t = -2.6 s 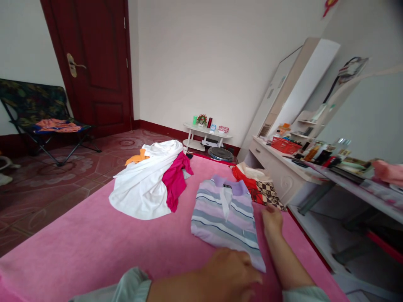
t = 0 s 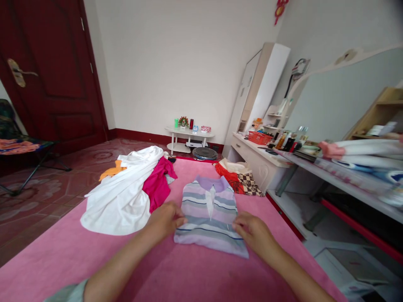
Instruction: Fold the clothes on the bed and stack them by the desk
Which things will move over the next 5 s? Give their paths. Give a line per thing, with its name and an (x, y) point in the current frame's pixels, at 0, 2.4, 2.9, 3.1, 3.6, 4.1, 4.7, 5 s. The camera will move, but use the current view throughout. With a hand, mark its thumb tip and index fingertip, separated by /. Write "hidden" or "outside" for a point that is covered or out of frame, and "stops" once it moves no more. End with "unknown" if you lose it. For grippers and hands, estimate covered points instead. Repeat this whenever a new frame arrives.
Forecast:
lilac and grey striped polo shirt: (210, 215) (205, 215) (206, 215) (209, 213) (210, 212) (208, 211) (210, 213) (216, 206)
right hand: (232, 223)/(233, 232) (214, 199)/(217, 190) (215, 200)/(217, 191) (227, 195)/(228, 191) (232, 208)/(234, 208) (223, 199)/(218, 190) (223, 197)/(220, 192) (209, 196)/(214, 189)

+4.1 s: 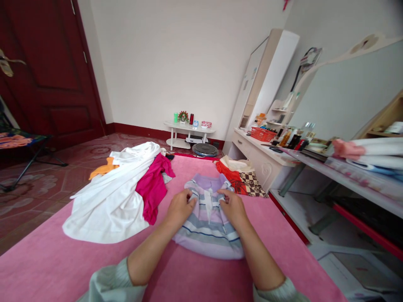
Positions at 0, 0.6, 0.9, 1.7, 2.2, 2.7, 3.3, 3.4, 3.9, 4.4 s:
lilac and grey striped polo shirt: (208, 216) (209, 217) (216, 210) (233, 183) (239, 174) (240, 177) (236, 176) (235, 176) (241, 177) (238, 173)
left hand: (193, 199)/(191, 199) (193, 206)/(193, 192) (224, 252)/(230, 241) (202, 213)/(209, 200) (202, 212)/(207, 198) (202, 212)/(207, 199) (202, 213)/(207, 200) stops
right hand: (224, 201)/(218, 192) (224, 199)/(221, 193) (209, 199)/(214, 191) unknown

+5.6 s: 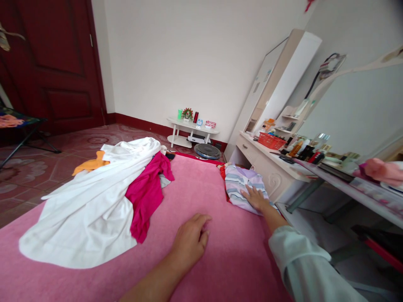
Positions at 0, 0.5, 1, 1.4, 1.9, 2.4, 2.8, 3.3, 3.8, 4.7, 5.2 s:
lilac and grey striped polo shirt: (246, 187) (313, 242) stops
white T-shirt with blue print: (87, 210) (87, 210) (87, 210) (92, 204) (131, 190) (231, 274) (210, 254) (209, 252) (209, 250) (192, 274) (187, 281)
magenta garment: (147, 191) (147, 191) (147, 191) (147, 191) (147, 191) (147, 191) (129, 211) (127, 195) (97, 144) (80, 179) (80, 179)
left hand: (205, 232)/(212, 221) (195, 223)/(202, 211) (151, 192)/(159, 184) (120, 180)/(111, 173) (175, 197)/(178, 193) (225, 270)/(224, 262) (162, 209)/(167, 185) (129, 152)/(135, 151) (134, 146)/(141, 140) (193, 209)/(190, 193) (174, 208)/(178, 196)
right hand: (242, 190)/(247, 186) (201, 219)/(201, 205) (194, 227)/(196, 212) (194, 227)/(195, 213) (200, 216)/(193, 210) (250, 200)/(251, 188) (197, 228)/(207, 208) (199, 226)/(208, 207) (200, 226)/(208, 207) (187, 264)/(176, 267) (205, 232)/(207, 213)

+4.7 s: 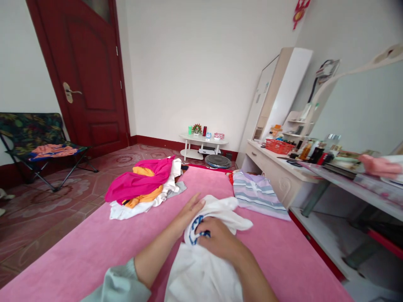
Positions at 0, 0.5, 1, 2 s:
white T-shirt with blue print: (207, 247) (202, 248) (203, 250) (215, 237)
left hand: (204, 203)/(202, 193) (190, 200)/(193, 193) (189, 198)/(189, 196) (190, 205)/(187, 197)
right hand: (202, 239)/(195, 241) (214, 218)/(216, 208) (218, 216)/(221, 216) (296, 202)/(302, 205)

